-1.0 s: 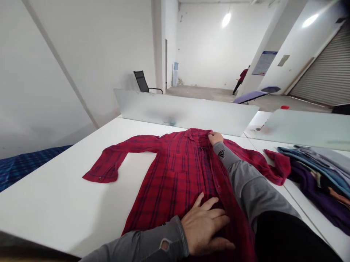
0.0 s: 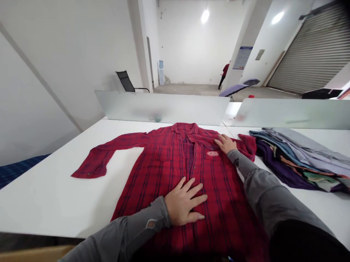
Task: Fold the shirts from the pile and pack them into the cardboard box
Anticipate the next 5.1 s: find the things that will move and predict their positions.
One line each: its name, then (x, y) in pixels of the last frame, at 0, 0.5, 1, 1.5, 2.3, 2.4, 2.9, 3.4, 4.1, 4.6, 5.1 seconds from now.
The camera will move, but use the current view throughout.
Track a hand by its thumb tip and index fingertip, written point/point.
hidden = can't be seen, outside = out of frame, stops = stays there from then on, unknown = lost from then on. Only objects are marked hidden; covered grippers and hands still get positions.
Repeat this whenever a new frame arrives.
left hand: (203, 220)/(208, 196) (201, 219)/(208, 211) (191, 188)/(192, 172) (182, 145)/(182, 140) (183, 141)/(182, 136) (183, 142)/(182, 137) (183, 143)/(184, 138) (194, 154)/(192, 154) (202, 154)/(201, 155) (197, 150)/(198, 147) (188, 159)/(193, 152)
right hand: (216, 140)/(217, 135) (201, 161)/(199, 152) (205, 157)/(203, 147) (206, 158)/(204, 151) (187, 136)/(189, 135) (190, 134)/(190, 136) (189, 132)/(187, 134) (211, 145)/(208, 143) (199, 215)/(194, 211) (223, 226)/(212, 218) (218, 249)/(194, 241)

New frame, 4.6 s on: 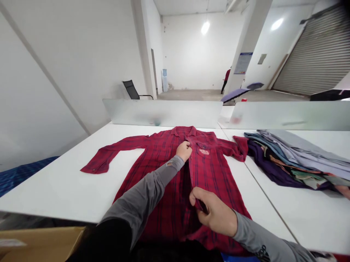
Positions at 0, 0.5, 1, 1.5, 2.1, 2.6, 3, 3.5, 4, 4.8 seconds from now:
red plaid shirt: (189, 171) (184, 172) (182, 169) (183, 169) (183, 169) (183, 169) (182, 166) stops
left hand: (190, 150)/(191, 147) (182, 158)/(187, 152) (179, 160)/(181, 156) (138, 173)/(138, 166) (173, 184)/(177, 170) (189, 149)/(189, 144) (181, 137)/(181, 136) (179, 134)/(180, 135) (182, 135)/(182, 136) (179, 136)/(179, 138)
right hand: (204, 213)/(194, 205) (199, 232)/(178, 225) (191, 261)/(171, 253) (201, 233)/(189, 210) (186, 250)/(177, 218) (198, 152)/(199, 145) (198, 153)/(198, 146) (198, 152)/(199, 144) (196, 153)/(193, 145) (193, 158)/(191, 150)

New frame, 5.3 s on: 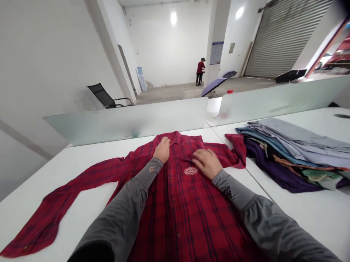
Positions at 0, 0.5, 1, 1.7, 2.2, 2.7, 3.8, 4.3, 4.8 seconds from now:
left hand: (169, 144)/(171, 142) (187, 154)/(184, 145) (168, 146)/(170, 142) (135, 161)/(137, 151) (130, 155)/(128, 153) (128, 170)/(129, 155) (106, 177)/(110, 170) (72, 183)/(74, 179) (134, 163)/(141, 157)
right hand: (195, 159)/(192, 154) (265, 127)/(262, 129) (227, 110)/(216, 112) (202, 153)/(200, 148) (202, 154)/(199, 150) (202, 153)/(199, 150) (194, 158)/(190, 151) (192, 162)/(188, 154) (192, 161)/(190, 153)

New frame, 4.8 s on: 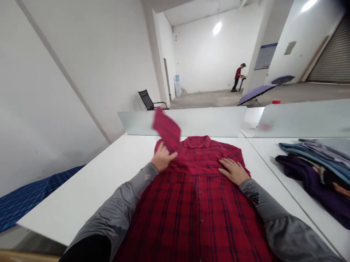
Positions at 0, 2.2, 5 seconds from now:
red plaid shirt: (198, 186) (200, 184) (198, 197)
left hand: (169, 157)/(175, 153) (168, 154)/(169, 150) outside
right hand: (220, 168)/(218, 160) (223, 160)/(223, 155) unknown

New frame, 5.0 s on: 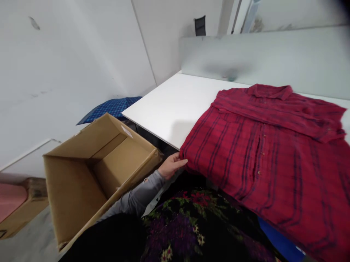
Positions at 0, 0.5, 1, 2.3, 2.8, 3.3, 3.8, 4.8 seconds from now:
red plaid shirt: (261, 142) (259, 153) (268, 169) (256, 134) (255, 137) (257, 138) (260, 131) (241, 142)
left hand: (189, 162)/(191, 157) (188, 166)/(189, 156) (183, 141)/(186, 138) (204, 127)/(215, 126) (221, 127)/(230, 126) (225, 107)/(222, 101) (269, 145)/(274, 133) (225, 153)/(220, 150)

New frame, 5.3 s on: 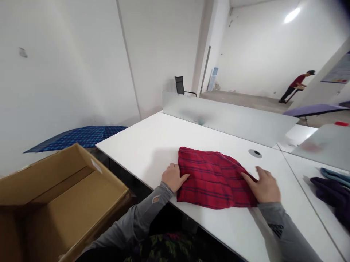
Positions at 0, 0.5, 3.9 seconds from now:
red plaid shirt: (213, 178) (167, 181) hidden
left hand: (189, 172)/(179, 169) (137, 178)/(137, 173) (252, 201)/(245, 205)

